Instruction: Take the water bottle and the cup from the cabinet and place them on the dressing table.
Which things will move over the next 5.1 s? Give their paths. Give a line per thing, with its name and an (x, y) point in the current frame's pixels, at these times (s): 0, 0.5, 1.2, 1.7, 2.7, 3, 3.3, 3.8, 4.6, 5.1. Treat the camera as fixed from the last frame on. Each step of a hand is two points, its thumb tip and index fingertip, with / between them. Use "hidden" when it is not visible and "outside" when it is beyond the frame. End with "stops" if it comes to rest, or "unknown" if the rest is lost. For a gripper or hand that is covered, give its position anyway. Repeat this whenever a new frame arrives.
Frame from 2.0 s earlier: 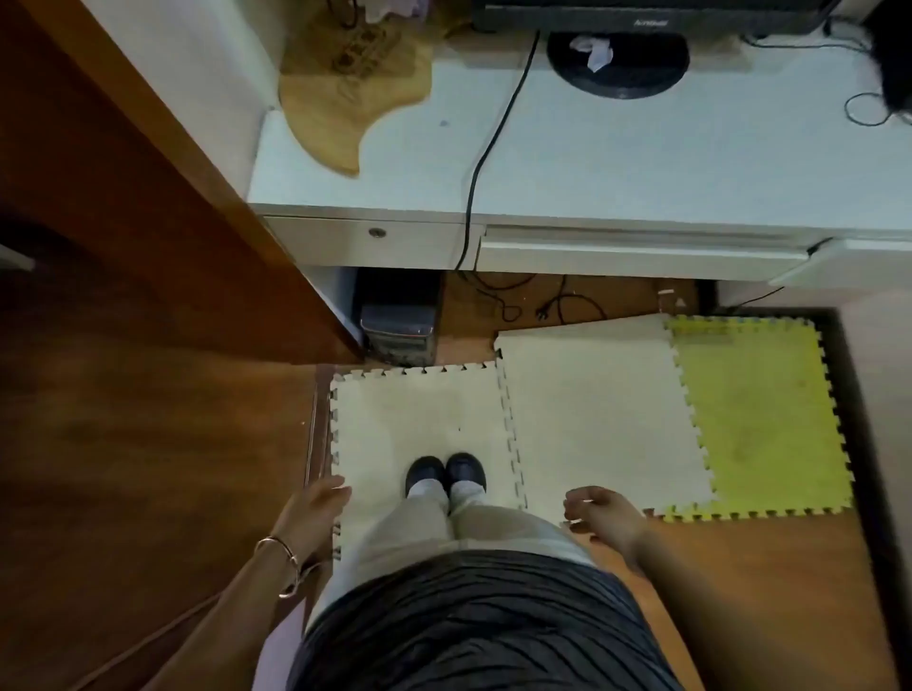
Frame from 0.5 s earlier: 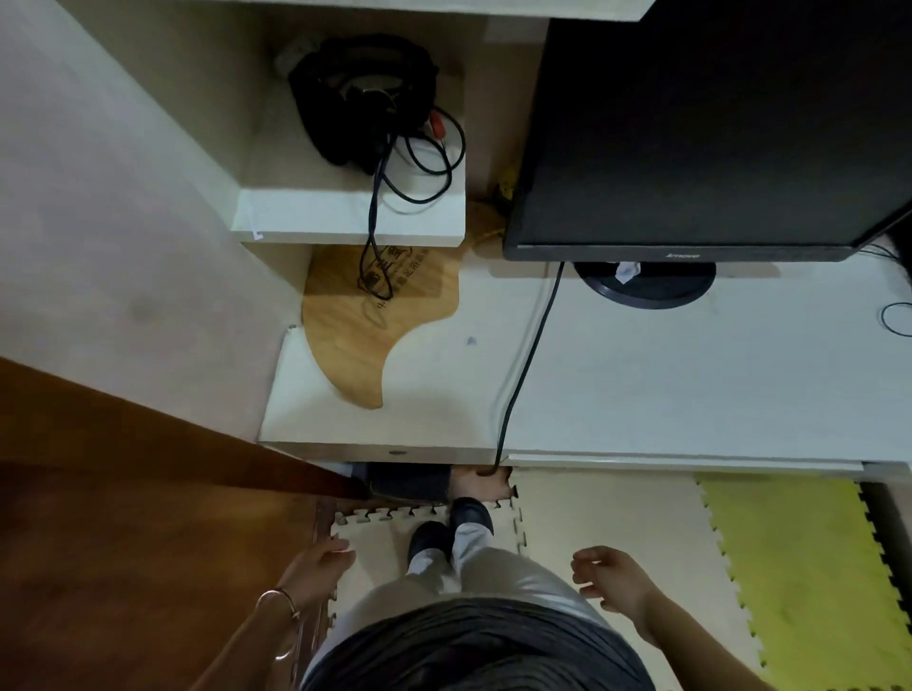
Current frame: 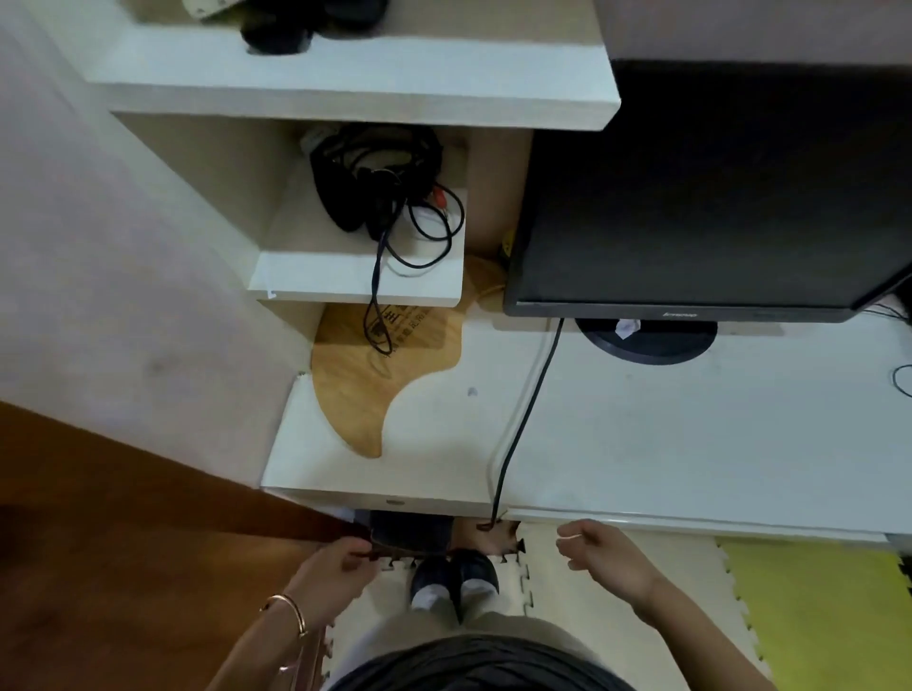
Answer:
right hand: (560, 541)/(553, 537) outside unknown

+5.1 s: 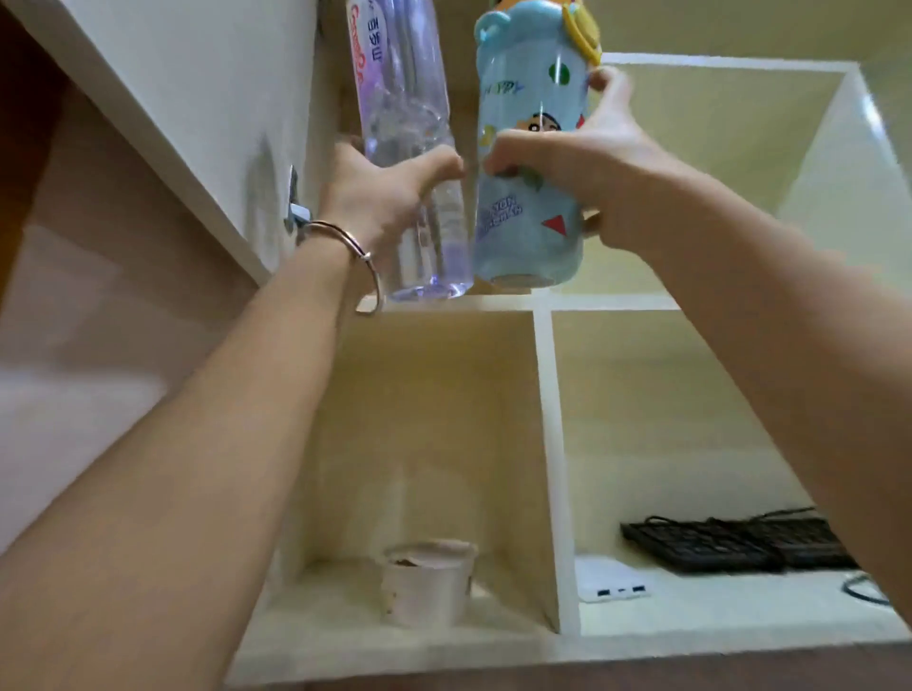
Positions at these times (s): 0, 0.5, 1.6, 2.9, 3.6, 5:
clear plastic water bottle: (409, 135) outside hidden hidden hidden hidden
left hand: (473, 156)/(407, 142) outside unknown

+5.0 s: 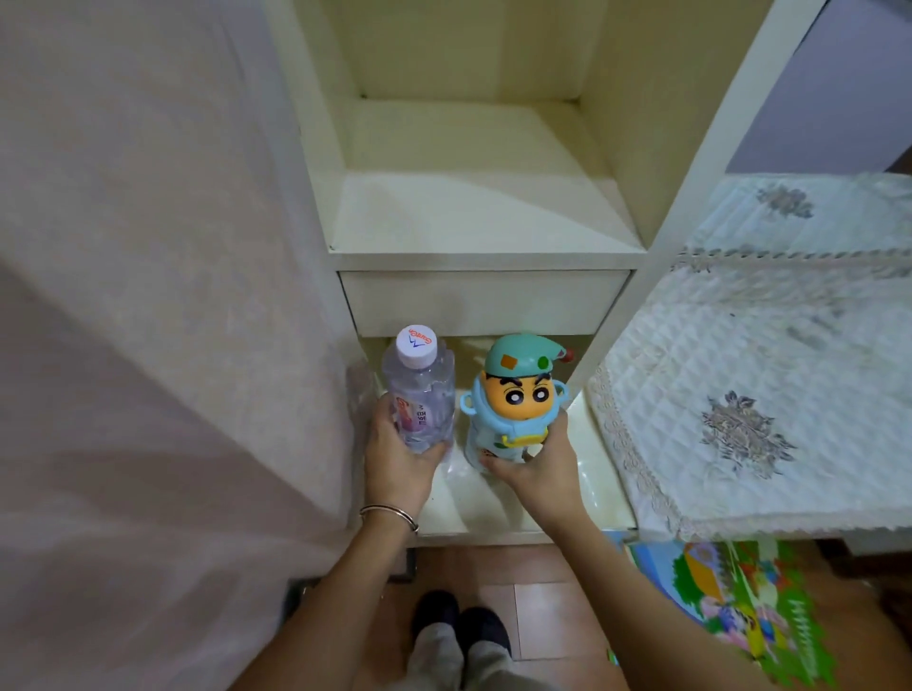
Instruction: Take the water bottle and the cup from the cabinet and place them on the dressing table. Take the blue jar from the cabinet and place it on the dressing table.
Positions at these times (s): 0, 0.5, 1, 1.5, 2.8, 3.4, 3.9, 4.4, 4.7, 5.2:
light blue cartoon character cup: (514, 405) (515, 402) (495, 409) (495, 409) hidden hidden hidden hidden hidden hidden
left hand: (453, 439)/(410, 409) (456, 439)/(409, 411) (422, 506)/(406, 461) outside unknown
right hand: (481, 455)/(518, 406) (476, 450)/(520, 397) (544, 508)/(556, 484) outside unknown

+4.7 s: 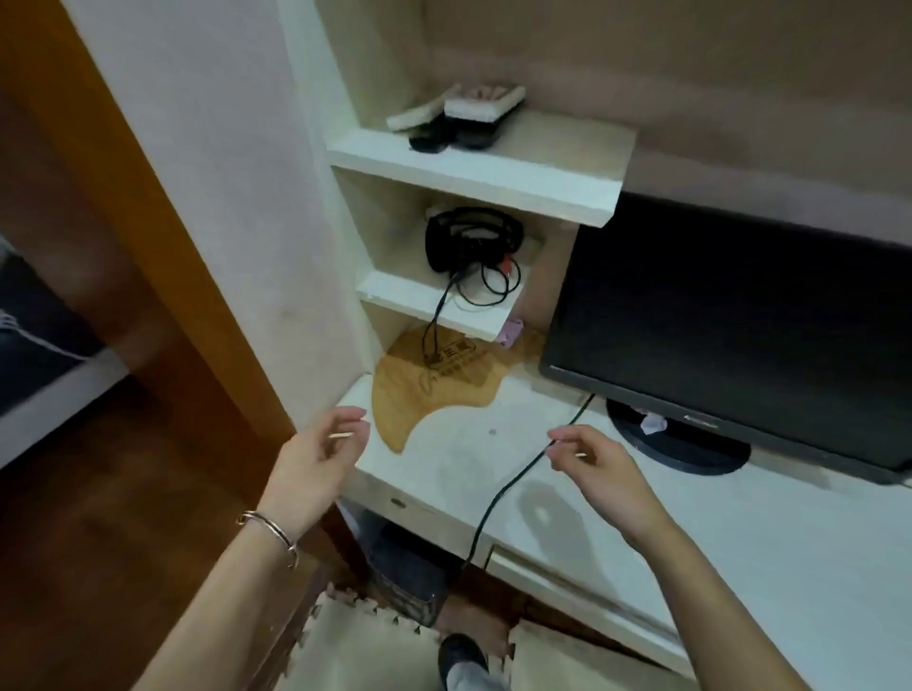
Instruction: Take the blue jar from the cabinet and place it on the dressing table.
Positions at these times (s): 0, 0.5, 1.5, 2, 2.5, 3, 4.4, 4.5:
right hand: (550, 447)/(543, 437) outside unknown

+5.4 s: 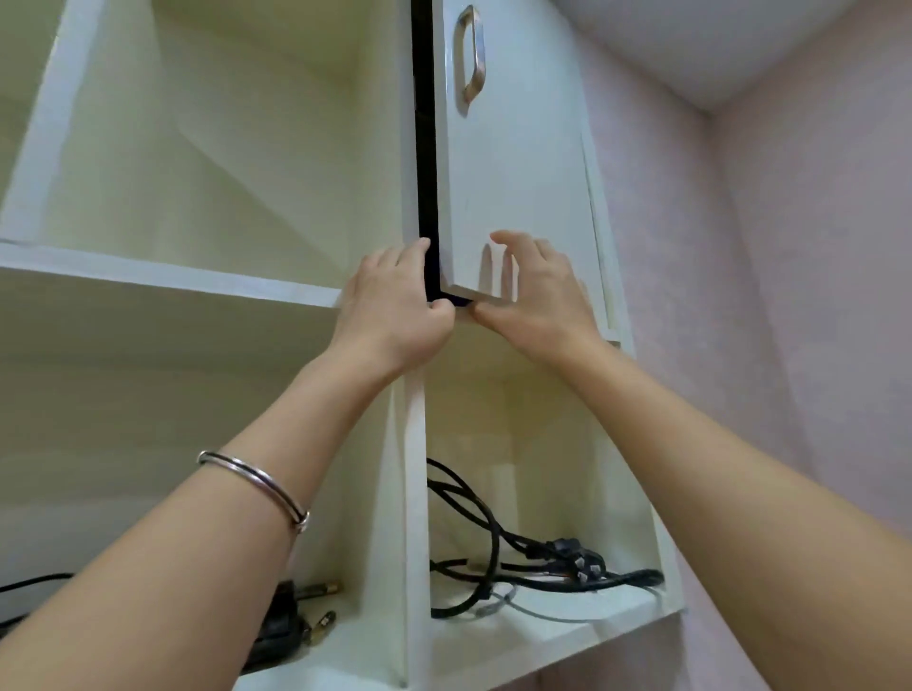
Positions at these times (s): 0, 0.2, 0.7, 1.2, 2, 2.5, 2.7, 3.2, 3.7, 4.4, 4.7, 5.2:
white cabinet door with metal handle: (520, 154) (549, 153) (681, 96) (748, 114) (727, 122) (700, 183) (700, 183) (700, 183) (700, 183) (700, 183) (700, 183) hidden
blue lidded jar with HEY lettering: hidden hidden (552, 272) (552, 272) (552, 272) (552, 272) (552, 272) (505, 269) (514, 260) (582, 208) (645, 193) hidden
left hand: (435, 294)/(424, 235) (448, 263)/(451, 278) (699, 165)/(663, 184) (764, 237)/(788, 197) (737, 285)/(760, 239) (709, 292)/(739, 239) (583, 284)/(587, 249) (525, 293)/(459, 256) (537, 287)/(483, 274) (599, 255)/(486, 192) (662, 262)/(523, 170) unknown
right hand: (473, 298)/(491, 230) (472, 297)/(487, 216) (602, 238)/(637, 173) (761, 243)/(795, 272) (795, 245)/(806, 264) (774, 262)/(773, 290) (647, 316)/(649, 326) (494, 270)/(506, 273) (493, 267)/(494, 278) (565, 210)/(561, 204) (639, 198)/(595, 188) unknown

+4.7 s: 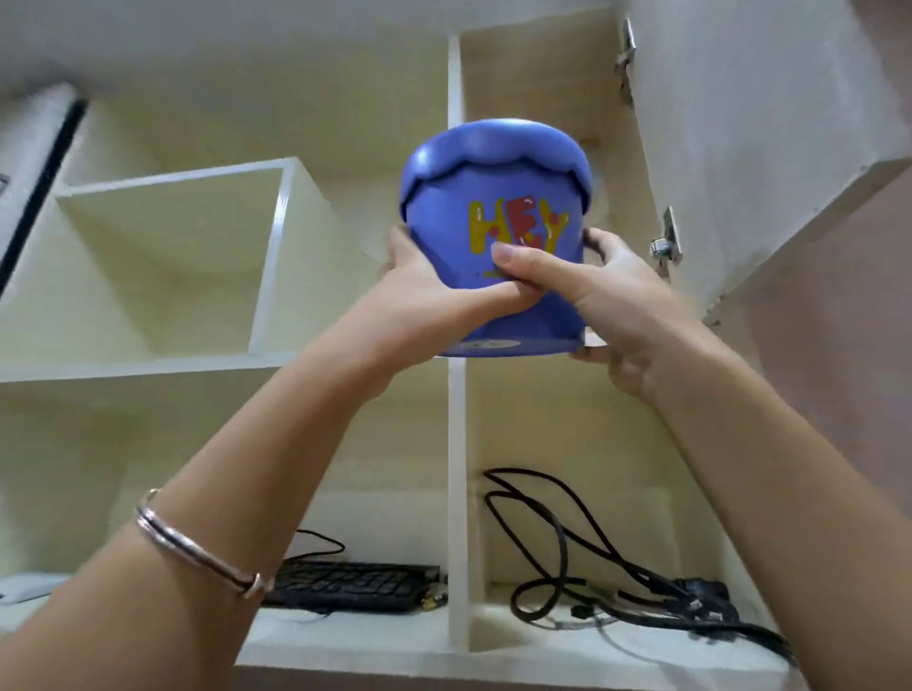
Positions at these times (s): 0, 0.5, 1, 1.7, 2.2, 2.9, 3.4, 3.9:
blue lidded jar with HEY lettering: (496, 238) (13, 427) hidden hidden hidden hidden hidden hidden
left hand: (549, 285)/(453, 237) (47, 575)/outside unknown
right hand: (494, 243)/(534, 221) outside/(193, 372) unknown

